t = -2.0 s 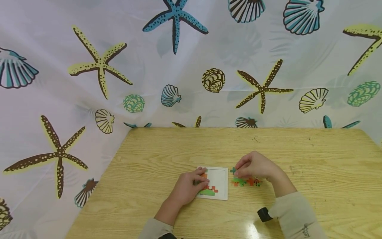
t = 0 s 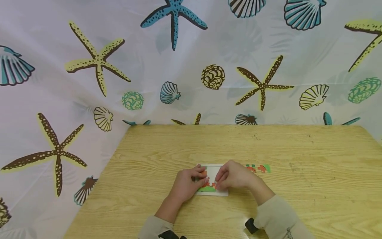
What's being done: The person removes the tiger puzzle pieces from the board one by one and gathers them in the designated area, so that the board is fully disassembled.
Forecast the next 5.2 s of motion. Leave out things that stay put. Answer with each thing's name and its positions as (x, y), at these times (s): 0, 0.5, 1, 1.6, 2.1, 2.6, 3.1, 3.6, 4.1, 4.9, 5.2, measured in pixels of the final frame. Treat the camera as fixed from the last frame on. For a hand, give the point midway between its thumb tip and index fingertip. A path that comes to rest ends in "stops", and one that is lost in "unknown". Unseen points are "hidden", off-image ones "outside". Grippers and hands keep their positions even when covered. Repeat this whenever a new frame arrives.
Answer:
orange puzzle piece with wide green edge: (208, 188) (208, 188) (209, 187) (213, 182) (219, 180) (227, 176) (236, 173) (246, 175) (259, 175) (267, 176) (270, 177)
right hand: (205, 178) (204, 176) (203, 177) (205, 172) (210, 170) (217, 167) (224, 164) (233, 166) (243, 167) (250, 167) (253, 168)

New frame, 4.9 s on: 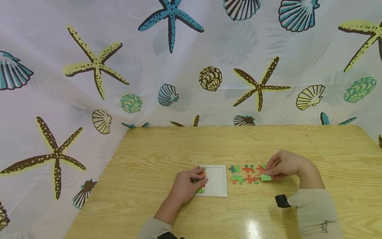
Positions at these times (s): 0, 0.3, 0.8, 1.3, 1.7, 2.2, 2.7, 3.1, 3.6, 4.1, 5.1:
right hand: (249, 167) (251, 168) (252, 170) (253, 170) (253, 170) (254, 171) (252, 168) (245, 160) (233, 154) (221, 157) (203, 164)

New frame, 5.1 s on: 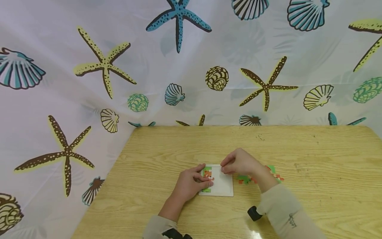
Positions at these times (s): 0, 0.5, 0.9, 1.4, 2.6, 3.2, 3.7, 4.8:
green and orange tiger head puzzle piece: (208, 172) (208, 172) (208, 172) (207, 172) (207, 170) (211, 166) (214, 168) (220, 172)
right hand: (208, 164) (202, 166) (200, 166) (199, 165) (197, 163) (201, 160) (203, 159) (210, 164)

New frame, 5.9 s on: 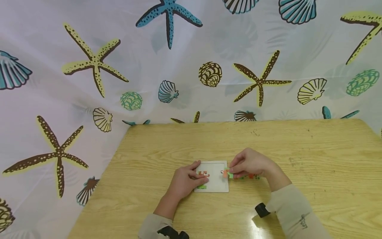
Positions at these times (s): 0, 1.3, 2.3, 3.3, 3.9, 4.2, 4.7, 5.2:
green and orange tiger head puzzle piece: (227, 174) (237, 185) (237, 187) stops
right hand: (216, 165) (225, 174) (226, 177) (216, 167) (205, 165) (202, 165) (197, 165) (195, 166)

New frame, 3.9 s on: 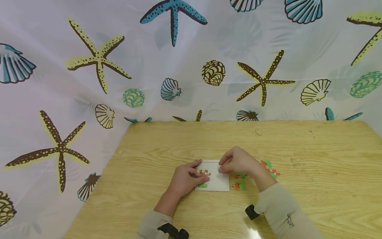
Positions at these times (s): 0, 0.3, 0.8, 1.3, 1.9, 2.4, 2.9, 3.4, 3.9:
right hand: (206, 163) (203, 163) (198, 164) (196, 165) (196, 166) (195, 166) (195, 165) (196, 164) (201, 163)

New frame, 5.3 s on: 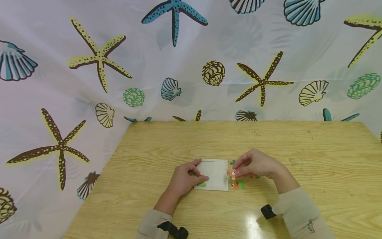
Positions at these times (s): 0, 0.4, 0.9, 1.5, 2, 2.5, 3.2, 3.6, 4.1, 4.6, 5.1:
orange and white tiger face puzzle piece: (232, 175) (237, 176) (244, 179) (251, 183) (253, 184) (253, 184) (251, 185) (251, 185) (251, 185) hidden hidden
right hand: (220, 166) (224, 168) (231, 171) (237, 173) (239, 176) (240, 177) (227, 170) (214, 170) (201, 169) (197, 170) (194, 171)

